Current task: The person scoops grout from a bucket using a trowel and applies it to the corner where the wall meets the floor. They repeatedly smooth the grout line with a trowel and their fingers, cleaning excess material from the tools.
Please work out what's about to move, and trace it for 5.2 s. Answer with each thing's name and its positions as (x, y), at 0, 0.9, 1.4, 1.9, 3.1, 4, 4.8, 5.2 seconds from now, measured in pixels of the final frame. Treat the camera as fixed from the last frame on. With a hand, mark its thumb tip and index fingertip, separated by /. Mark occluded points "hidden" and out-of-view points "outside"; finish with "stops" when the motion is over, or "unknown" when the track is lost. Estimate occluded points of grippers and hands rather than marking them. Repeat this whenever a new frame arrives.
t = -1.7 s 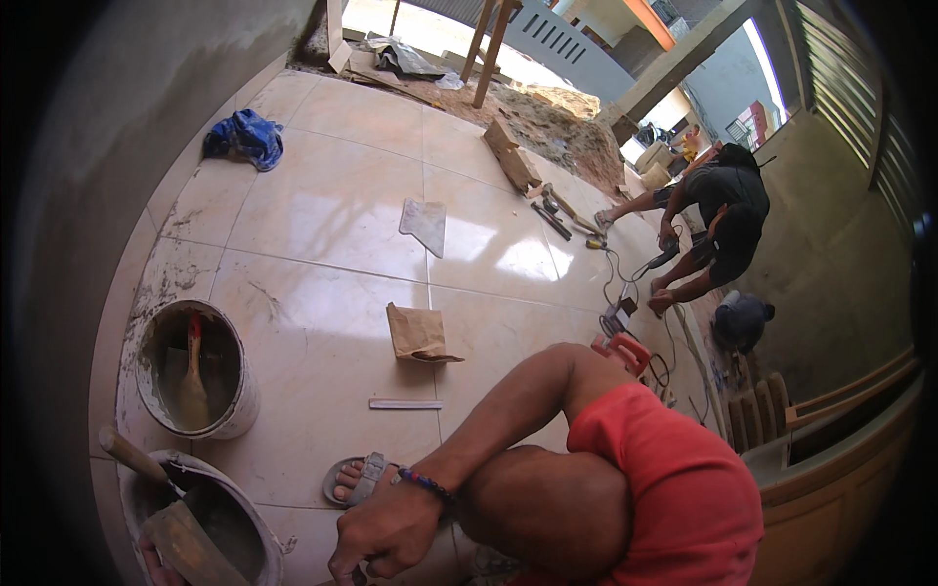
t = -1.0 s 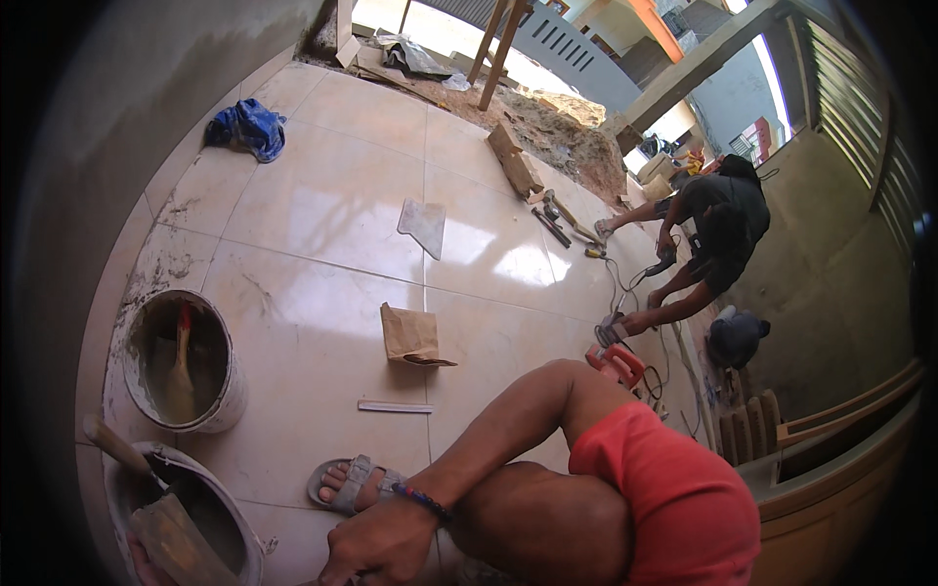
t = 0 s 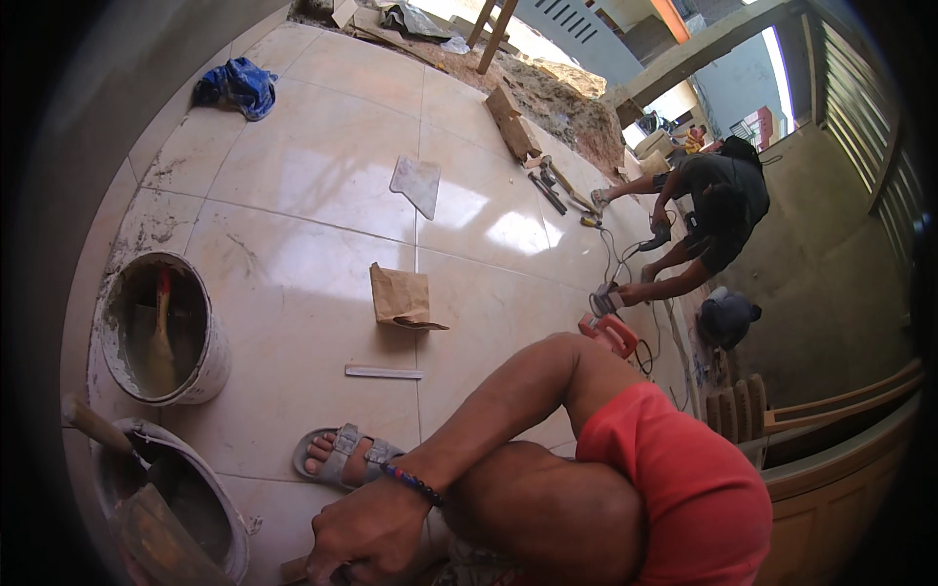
rectangular metal finishing trowel: (161, 539) (190, 538) (175, 557) (161, 553) (147, 577) outside (151, 571) (178, 583)
left hand: (138, 564)/(131, 541) (162, 548)/(154, 500) (143, 557)/(142, 519) (141, 562)/(138, 523) unknown
right hand: (362, 577)/outside (258, 520)/(148, 393) (235, 515)/(172, 572) (240, 527)/(203, 573) (205, 497)/(173, 510) (180, 505)/(85, 494) (208, 536)/(107, 535) (187, 527)/(95, 410)

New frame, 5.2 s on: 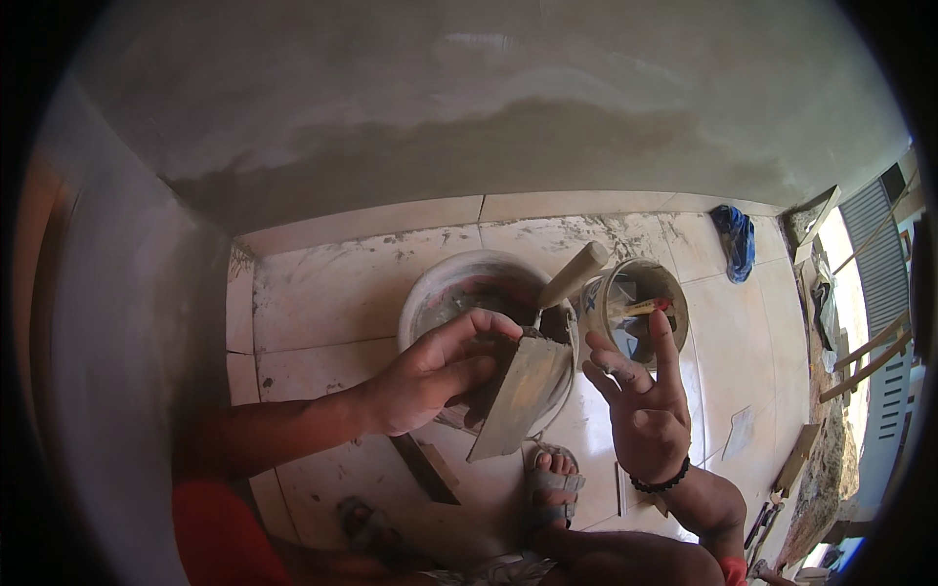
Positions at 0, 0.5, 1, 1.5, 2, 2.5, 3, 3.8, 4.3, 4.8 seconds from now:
rectangular metal finishing trowel: (517, 396) (534, 393) (533, 393) (468, 357) (511, 363) (472, 375) (301, 488) (318, 483) (317, 509) (316, 505)
left hand: (494, 357)/(514, 339) (502, 392)/(528, 363) (501, 386)/(523, 357) (441, 327)/(450, 308) (493, 336)/(500, 309) (445, 362)/(451, 330) (278, 493)/(265, 465) (295, 493)/(286, 474) (293, 516)/(287, 500) (293, 512)/(288, 495)
right hand: (638, 429)/(648, 315) (631, 427)/(637, 313) (608, 440)/(618, 325) (620, 460)/(630, 351) (652, 439)/(650, 369) (696, 321)/(654, 276) (575, 269)/(533, 238) (274, 273)/(269, 259) (273, 261)/(267, 246) (269, 263)/(263, 250)

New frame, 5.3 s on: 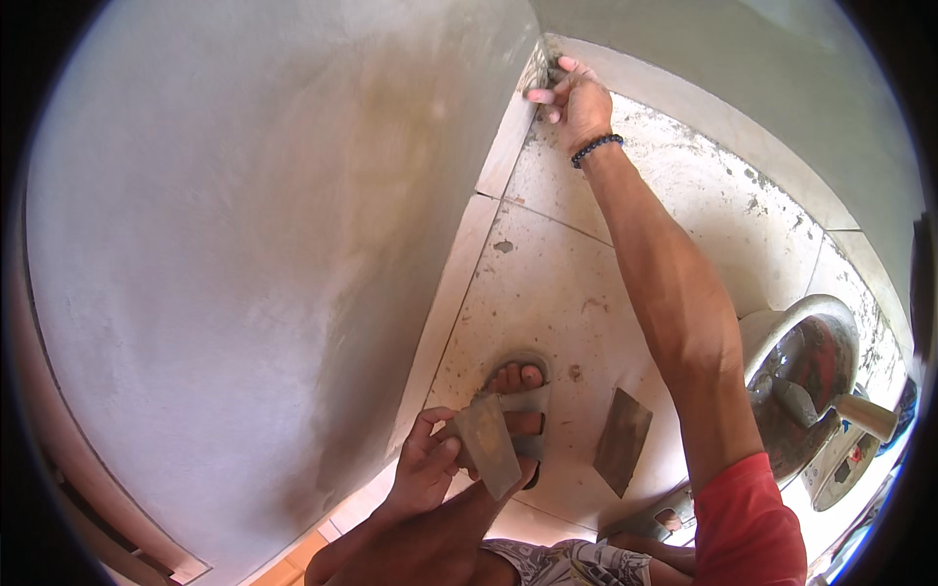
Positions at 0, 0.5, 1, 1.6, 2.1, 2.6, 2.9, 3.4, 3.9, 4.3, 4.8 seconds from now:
rectangular metal finishing trowel: (487, 445) (484, 445) (487, 445) (486, 443) (478, 434) (473, 422) (473, 426) (450, 459) (481, 445) (496, 451) (491, 427)
left hand: (452, 441)/(452, 413) (451, 443)/(449, 415) (451, 440)/(450, 414) (451, 439)/(452, 412) (452, 423)/(456, 398) (441, 431)/(488, 372) (437, 437)/(479, 371) (409, 477)/(462, 402) (447, 454)/(474, 387) (456, 440)/(481, 391) (445, 416)/(476, 373)
right hand: (564, 87)/(558, 62) (554, 75)/(556, 48) (553, 66)/(551, 36) (559, 55)/(554, 34) (617, 198)/(619, 152) (584, 427)/(652, 291) (551, 441)/(574, 414) (578, 475)/(623, 378) (584, 464)/(644, 379) (582, 446)/(638, 388) (572, 459)/(604, 376)

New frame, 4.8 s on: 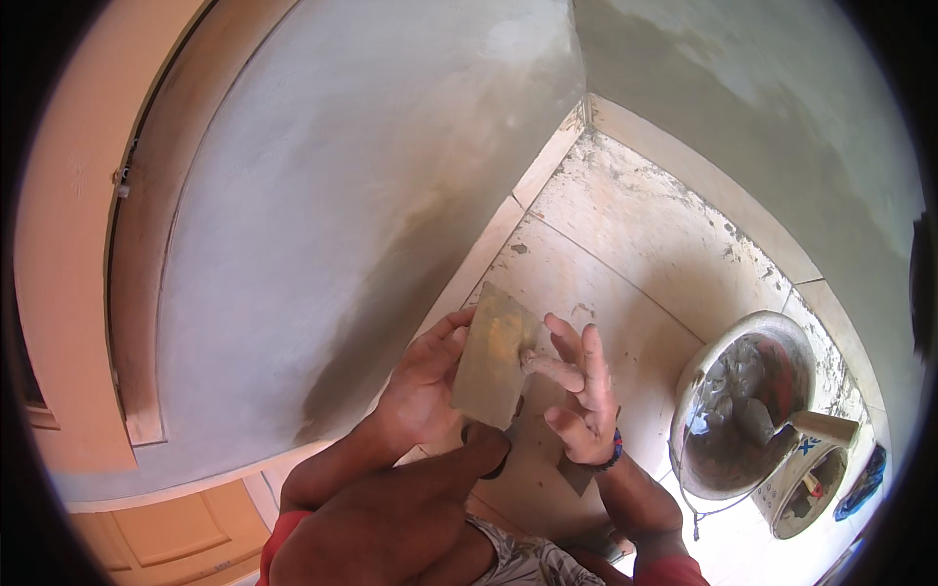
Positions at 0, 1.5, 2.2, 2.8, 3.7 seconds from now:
rectangular metal finishing trowel: (494, 356) (456, 388) stops
left hand: (462, 331)/(490, 313) (432, 367)/(447, 354) stops
right hand: (554, 407)/(592, 320) (601, 143)/(602, 122) (582, 141)/(581, 126) (590, 144)/(592, 131) (592, 137)/(594, 126)

